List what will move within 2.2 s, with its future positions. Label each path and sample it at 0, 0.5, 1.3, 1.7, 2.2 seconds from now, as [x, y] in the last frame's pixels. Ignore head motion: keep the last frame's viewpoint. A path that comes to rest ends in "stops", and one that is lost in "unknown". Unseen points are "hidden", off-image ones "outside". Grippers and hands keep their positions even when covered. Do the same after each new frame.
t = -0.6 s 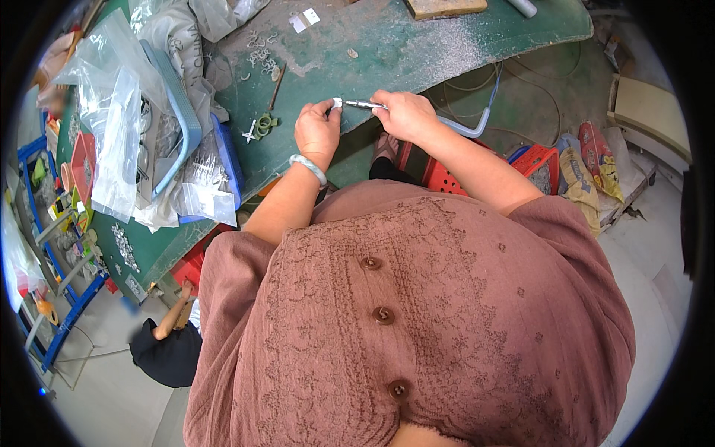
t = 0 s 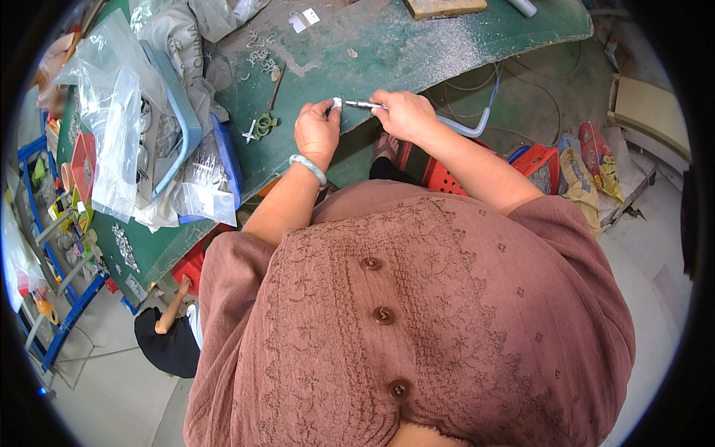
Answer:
silver rotary grinding pen with blue hose: [368, 105] [369, 105] [368, 105] [368, 105] [397, 78]

